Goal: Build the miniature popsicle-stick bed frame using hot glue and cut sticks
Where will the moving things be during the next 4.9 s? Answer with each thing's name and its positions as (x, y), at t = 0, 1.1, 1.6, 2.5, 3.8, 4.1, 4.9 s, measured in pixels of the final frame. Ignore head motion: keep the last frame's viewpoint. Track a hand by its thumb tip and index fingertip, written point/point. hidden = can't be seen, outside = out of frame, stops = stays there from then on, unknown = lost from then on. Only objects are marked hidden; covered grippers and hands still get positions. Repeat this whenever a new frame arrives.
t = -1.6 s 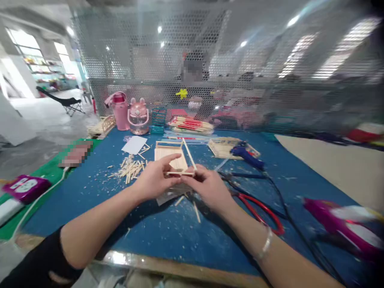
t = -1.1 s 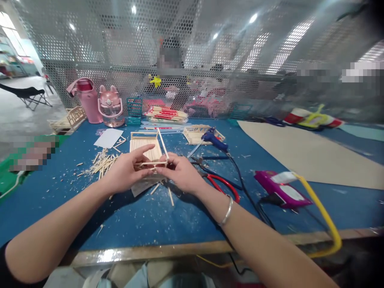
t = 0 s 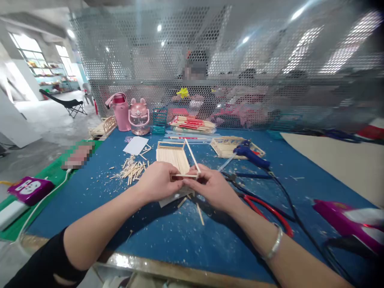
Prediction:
miniature wooden stick bed frame: (175, 163) (182, 166) (183, 166) (182, 166) (180, 167) (183, 165) (210, 149)
thin wooden stick: (184, 176) (182, 165) (187, 165) (187, 171) (181, 173) (186, 167) (220, 146)
gray-white sandpaper sheet: (172, 198) (172, 198) (172, 198) (172, 198) (172, 198) (172, 198) (184, 182)
left hand: (182, 181)/(178, 186) (181, 172)/(173, 152) (186, 172)/(173, 150) (182, 176)/(178, 149) (186, 180)/(182, 157) (181, 182)/(179, 165) (173, 193)/(172, 178)
right hand: (185, 180)/(182, 183) (194, 173)/(192, 176) (193, 170)/(191, 170) (190, 174)/(187, 178) (186, 180)/(184, 180) (191, 172)/(190, 173) (224, 155)/(222, 154)

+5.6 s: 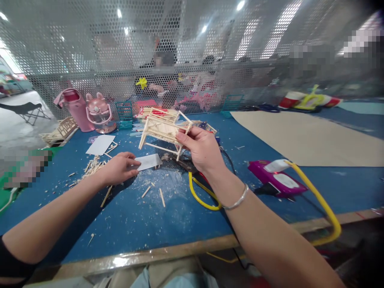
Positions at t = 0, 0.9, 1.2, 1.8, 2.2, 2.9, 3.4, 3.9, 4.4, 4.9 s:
miniature wooden stick bed frame: (164, 131) (143, 149) (144, 151) (143, 150) (140, 151) stops
thin wooden stick: (172, 126) (148, 152) (147, 153) (147, 158) (148, 159) (144, 159) stops
gray-white sandpaper sheet: (146, 162) (148, 182) (148, 187) (143, 190) stops
left hand: (138, 170)/(141, 165) (138, 192)/(140, 180) (135, 193)/(142, 186) (143, 167)/(141, 153) (145, 165)/(140, 168) (144, 165)/(145, 167) (143, 166)/(148, 149) (147, 165)/(146, 151) (145, 166)/(145, 150) (144, 164)/(147, 148)
right hand: (174, 134)/(175, 134) (152, 157)/(152, 157) (152, 158)/(152, 159) (150, 163)/(148, 163) (148, 162)/(146, 164) (146, 165)/(147, 165) (146, 165)/(146, 165) (145, 165)/(147, 166) (145, 166)/(147, 166) (145, 166)/(150, 167)

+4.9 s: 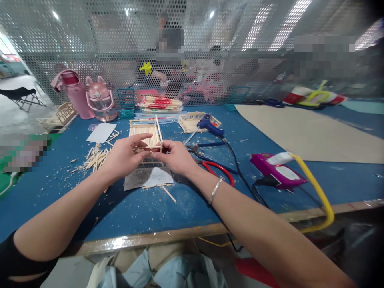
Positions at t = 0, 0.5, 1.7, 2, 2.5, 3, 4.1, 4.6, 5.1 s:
blue hot glue gun with glue stick: (209, 126) (209, 126) (209, 126) (209, 126) (206, 123) (218, 102) (188, 157) stops
right hand: (150, 155)/(155, 155) (151, 154)/(155, 154) (150, 155)/(155, 157) (177, 136)/(173, 125) (209, 133)/(211, 124) (212, 110)/(212, 116) (186, 168)/(192, 184) (184, 168)/(196, 188) (185, 171)/(188, 182)

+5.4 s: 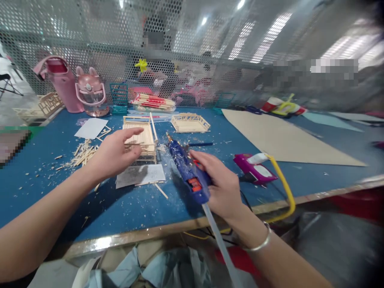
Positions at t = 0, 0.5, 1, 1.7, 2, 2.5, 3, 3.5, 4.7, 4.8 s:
blue hot glue gun with glue stick: (188, 170) (198, 170) (186, 166) (178, 167) (196, 157) (181, 160) (177, 159) (175, 158) (182, 124) (184, 128)
left hand: (140, 147)/(142, 131) (231, 231)/(228, 247) (222, 219)/(221, 234) (221, 214)/(225, 248) (186, 252)/(177, 271) (129, 143)/(127, 135) (134, 151)/(133, 140) (133, 150)/(133, 141) (133, 148)/(132, 136) (136, 153)/(138, 135)
right hand: (189, 174)/(185, 156) (193, 175)/(190, 153) (183, 180)/(177, 160) (172, 180)/(173, 173) (192, 172)/(189, 184) (176, 170)/(176, 175) (173, 170)/(171, 170) (171, 169)/(169, 171) (192, 127)/(188, 117) (189, 124)/(185, 112)

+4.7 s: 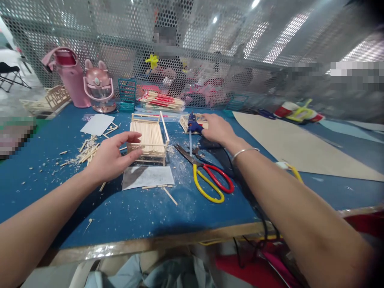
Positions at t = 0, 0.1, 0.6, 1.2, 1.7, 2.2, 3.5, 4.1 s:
thin wooden stick: (147, 145) (146, 145) (154, 145) stops
left hand: (142, 148)/(140, 135) (145, 154)/(147, 135) (154, 153)/(159, 131) (155, 152)/(159, 126) (154, 150)/(160, 129) (154, 147)/(164, 124) (155, 151)/(166, 124) (149, 150)/(158, 118)
right hand: (203, 129)/(199, 118) (202, 125)/(198, 112) (170, 155)/(163, 139) (170, 156)/(167, 132) (173, 155)/(170, 137) (172, 155)/(170, 137) (171, 157)/(165, 140) (171, 157)/(165, 139)

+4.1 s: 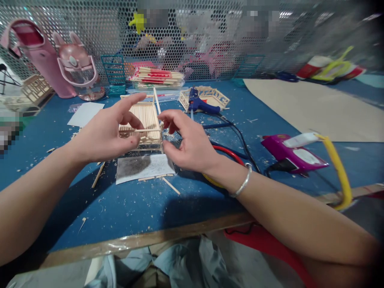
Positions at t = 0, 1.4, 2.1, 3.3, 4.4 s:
left hand: (139, 138)/(146, 96) (142, 137)/(146, 100) (143, 139)/(147, 102) (136, 141)/(142, 108) (145, 140)/(146, 103)
right hand: (167, 142)/(156, 121) (163, 146)/(165, 135) (159, 145)/(161, 141) (159, 145)/(160, 141) (157, 144)/(159, 139)

